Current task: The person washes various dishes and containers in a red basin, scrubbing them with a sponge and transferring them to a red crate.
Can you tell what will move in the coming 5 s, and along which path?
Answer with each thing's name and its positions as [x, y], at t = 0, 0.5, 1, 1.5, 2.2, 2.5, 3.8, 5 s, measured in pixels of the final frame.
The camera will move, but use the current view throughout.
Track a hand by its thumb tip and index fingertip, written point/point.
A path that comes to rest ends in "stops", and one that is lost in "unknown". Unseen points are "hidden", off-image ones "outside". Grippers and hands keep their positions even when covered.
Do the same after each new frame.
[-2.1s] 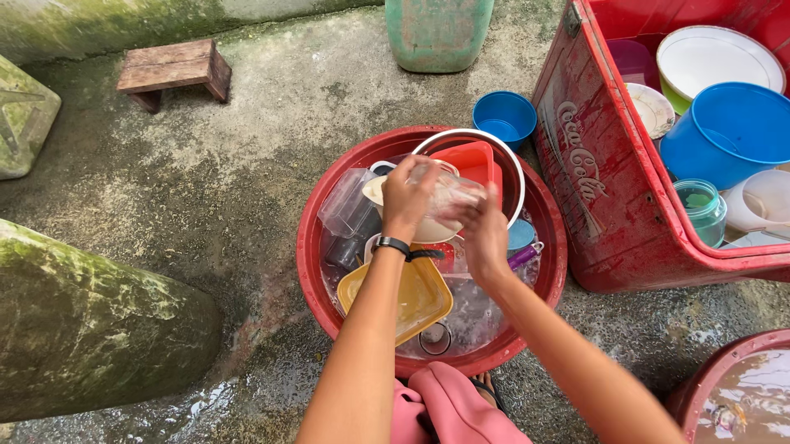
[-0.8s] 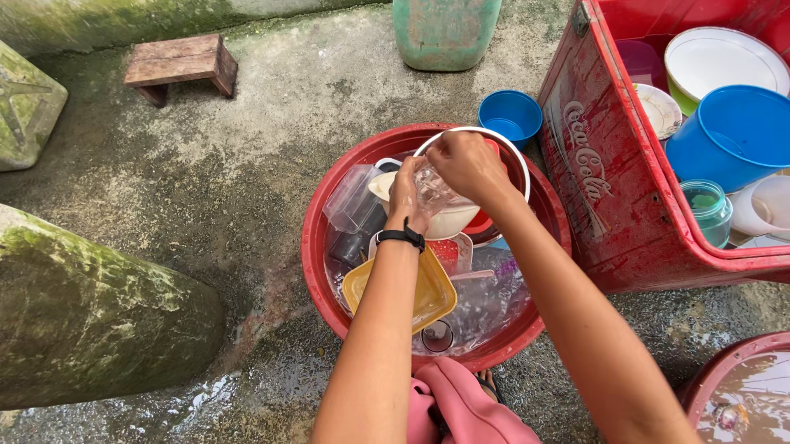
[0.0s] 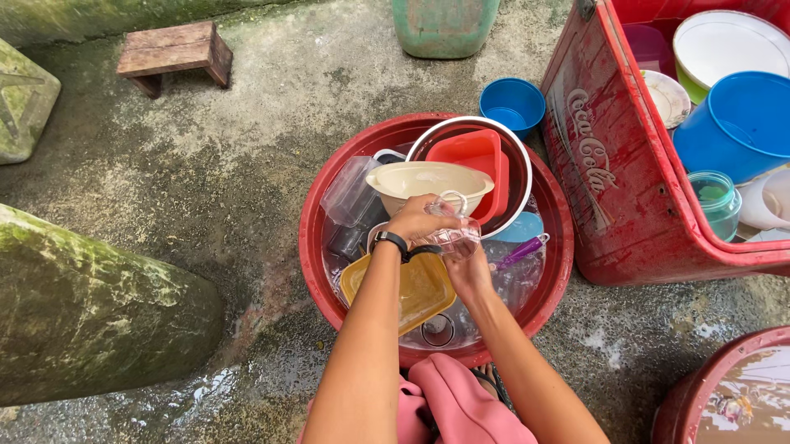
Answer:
clear glass mug: [453, 229] [404, 209] [411, 181] [446, 186] [425, 209] [451, 215] [699, 137] hidden
left hand: [459, 220]/[453, 208] [388, 183]/[400, 188] [396, 162]/[420, 162] [450, 175]/[440, 168] [427, 197]/[418, 190] [456, 193]/[443, 182] [613, 151]/[622, 154] [647, 198]/[654, 168]
right hand: [471, 231]/[459, 227] [490, 221]/[475, 214] [396, 208]/[423, 193] [477, 179]/[461, 200] [469, 213]/[451, 218] [432, 170]/[435, 170] [757, 136]/[776, 130] [633, 231]/[633, 191]

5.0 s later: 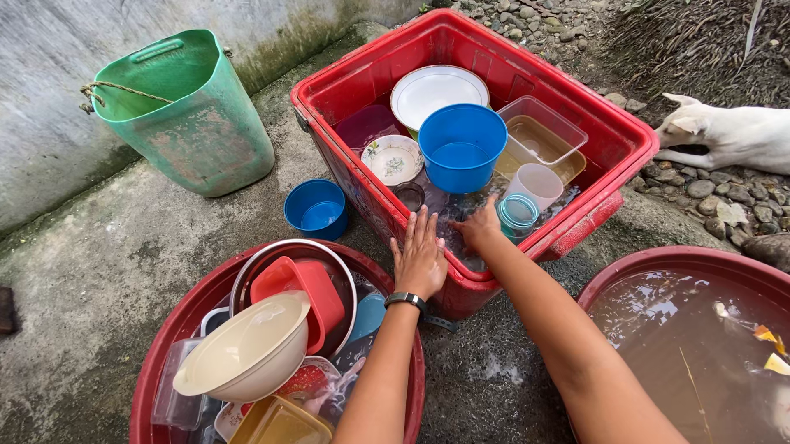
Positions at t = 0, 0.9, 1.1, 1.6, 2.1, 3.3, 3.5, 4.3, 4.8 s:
yellow rectangular plastic container: [281, 425] [281, 425] [281, 425] [281, 425] [281, 425] outside [304, 429] [354, 421] [305, 365]
teal translucent jar: [517, 215] [531, 197] [526, 206] [504, 192] [503, 197] [522, 219] stops
left hand: [440, 242]/[433, 214] [442, 243]/[435, 214] [442, 243]/[436, 214] [445, 243]/[437, 214] [444, 242]/[437, 214] [298, 400]/[300, 389] [289, 395]/[291, 386] [285, 400]/[286, 393] [248, 370]/[264, 353]
right hand: [466, 256]/[448, 223] [490, 210]/[505, 180] [482, 233]/[501, 192] [492, 221]/[493, 177] [491, 227]/[489, 198] [342, 412]/[335, 386] [365, 388]/[349, 364] [420, 367]/[393, 338] [394, 306]/[385, 294]

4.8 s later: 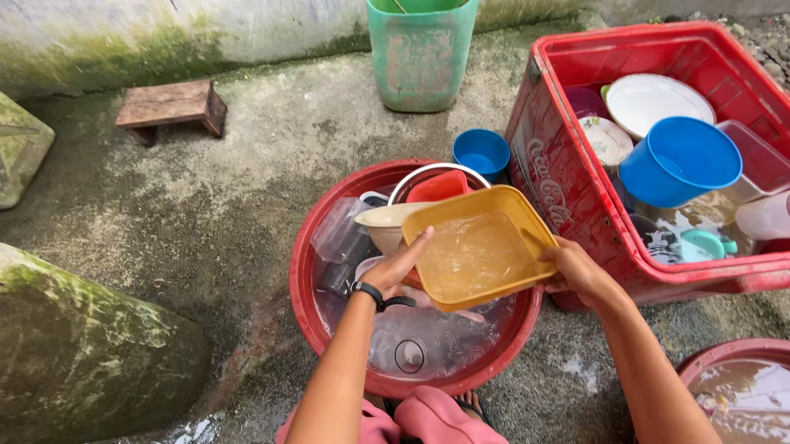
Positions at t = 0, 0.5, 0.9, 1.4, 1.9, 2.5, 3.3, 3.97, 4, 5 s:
yellow rectangular plastic container: [479, 247] [430, 213] [404, 200] [395, 195] [400, 194] [396, 169] [421, 169] [428, 222] [425, 226] [377, 174]
cream plastic bowl: [388, 226] [388, 226] [388, 226] [388, 226] [388, 226] [388, 226] [388, 226] [388, 226] [388, 226] [416, 237]
left hand: [420, 232]/[417, 233] [355, 198]/[366, 201] [346, 184]/[338, 178] [361, 182]/[335, 159] [350, 193]/[338, 190] [370, 214]/[395, 205] [380, 224]/[393, 217] [399, 180]/[408, 174] [397, 180]/[406, 176] [340, 177]/[342, 165]
right hand: [542, 254]/[531, 244] [371, 238]/[372, 215] [399, 234]/[405, 239] [470, 230]/[457, 231] [500, 189]/[487, 179] [439, 126]/[437, 150] [457, 197]/[458, 165] [477, 298]/[466, 292] [478, 303]/[467, 297] [428, 248]/[435, 221]

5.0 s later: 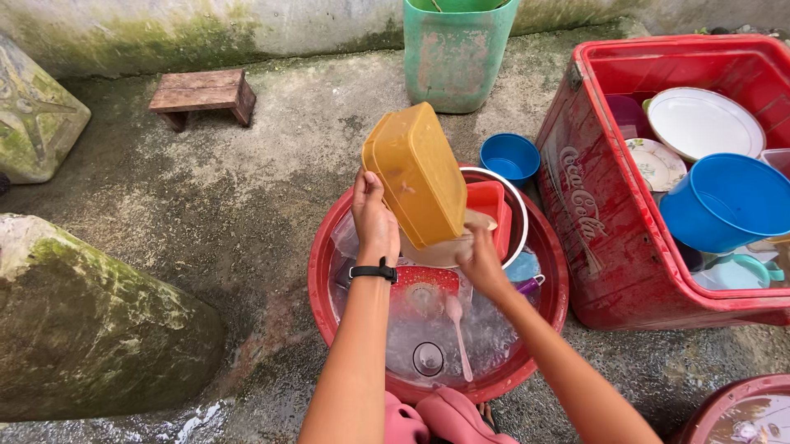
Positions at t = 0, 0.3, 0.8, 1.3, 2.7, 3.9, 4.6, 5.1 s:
yellow rectangular plastic container: [417, 174] [381, 162] [379, 166] [423, 214] [416, 202] [423, 208] [401, 200] [397, 205]
cream plastic bowl: [454, 242] [435, 230] [475, 196] [475, 207] stops
left hand: [374, 174]/[377, 161] [347, 167]/[352, 150] [347, 168]/[353, 152] [394, 182]/[404, 177] [379, 205]/[382, 202] [375, 211]/[369, 209] [350, 218]/[343, 212] [359, 215]/[358, 207]
right hand: [457, 251]/[465, 223] [450, 237]/[460, 215] [486, 228]/[482, 226] [497, 311]/[485, 310] [513, 294]/[506, 286] [449, 152]/[427, 163] [494, 307]/[480, 298] [463, 226]/[443, 233]

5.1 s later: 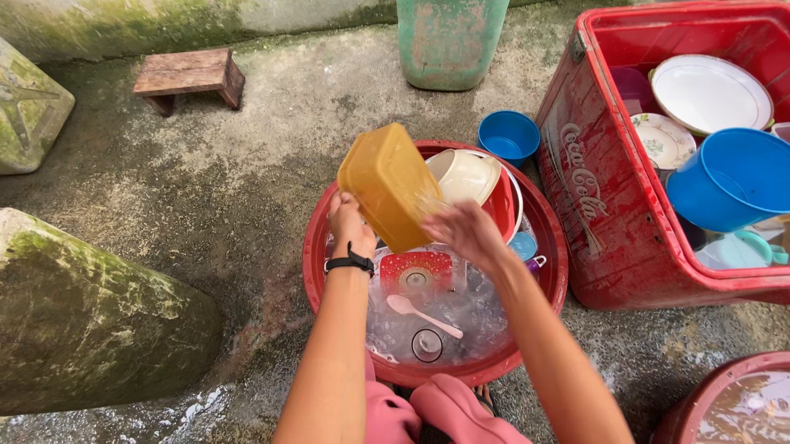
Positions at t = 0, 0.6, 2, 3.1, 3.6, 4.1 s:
yellow rectangular plastic container: [393, 187] [438, 207] [418, 211] [410, 185] stops
left hand: [355, 199]/[352, 190] [374, 166]/[382, 177] [396, 223]/[386, 188] [378, 198]/[385, 185] [374, 185]/[373, 168] [366, 184]/[376, 177]
right hand: [460, 208]/[440, 216] [481, 187]/[463, 199] [448, 146]/[428, 156] [392, 217]/[383, 210] [409, 241]/[399, 240] [406, 238]/[398, 239]

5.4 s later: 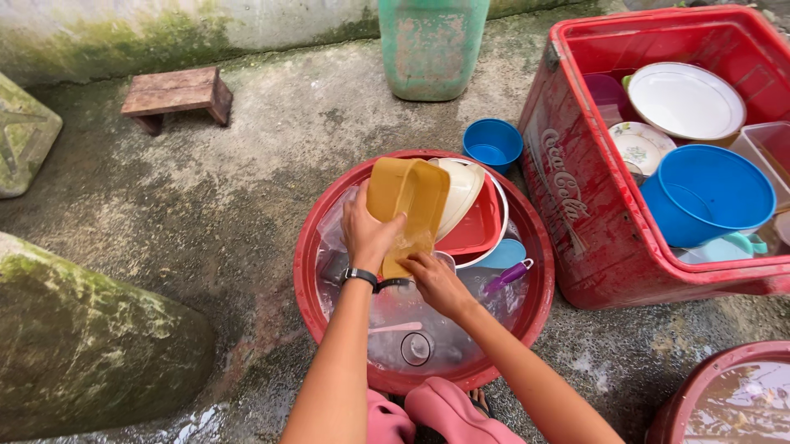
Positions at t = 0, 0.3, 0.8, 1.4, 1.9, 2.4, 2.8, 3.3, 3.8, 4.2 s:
yellow rectangular plastic container: [409, 212] [459, 191] [491, 152] [651, 136] stops
square red and white patterned plate: [442, 261] [442, 261] [442, 261] [442, 261] [427, 271] [394, 237] [386, 222] [384, 256] [410, 277] [402, 256]
left hand: [403, 216]/[373, 181] [472, 226]/[447, 161] [493, 180]/[464, 145] [455, 209]/[444, 185] [400, 265]/[383, 246] [422, 339]/[398, 333] [390, 330]/[376, 323] [387, 332]/[385, 332] [369, 290]/[377, 292] [347, 241]/[356, 267]
right hand: [415, 280]/[401, 262] [423, 264]/[423, 239] [495, 219]/[491, 207] [527, 178]/[521, 169] [439, 279]/[456, 270] [440, 251]/[433, 239] [442, 233]/[438, 219] [456, 255]/[455, 242] [475, 252]/[477, 252] [375, 260]/[382, 222]

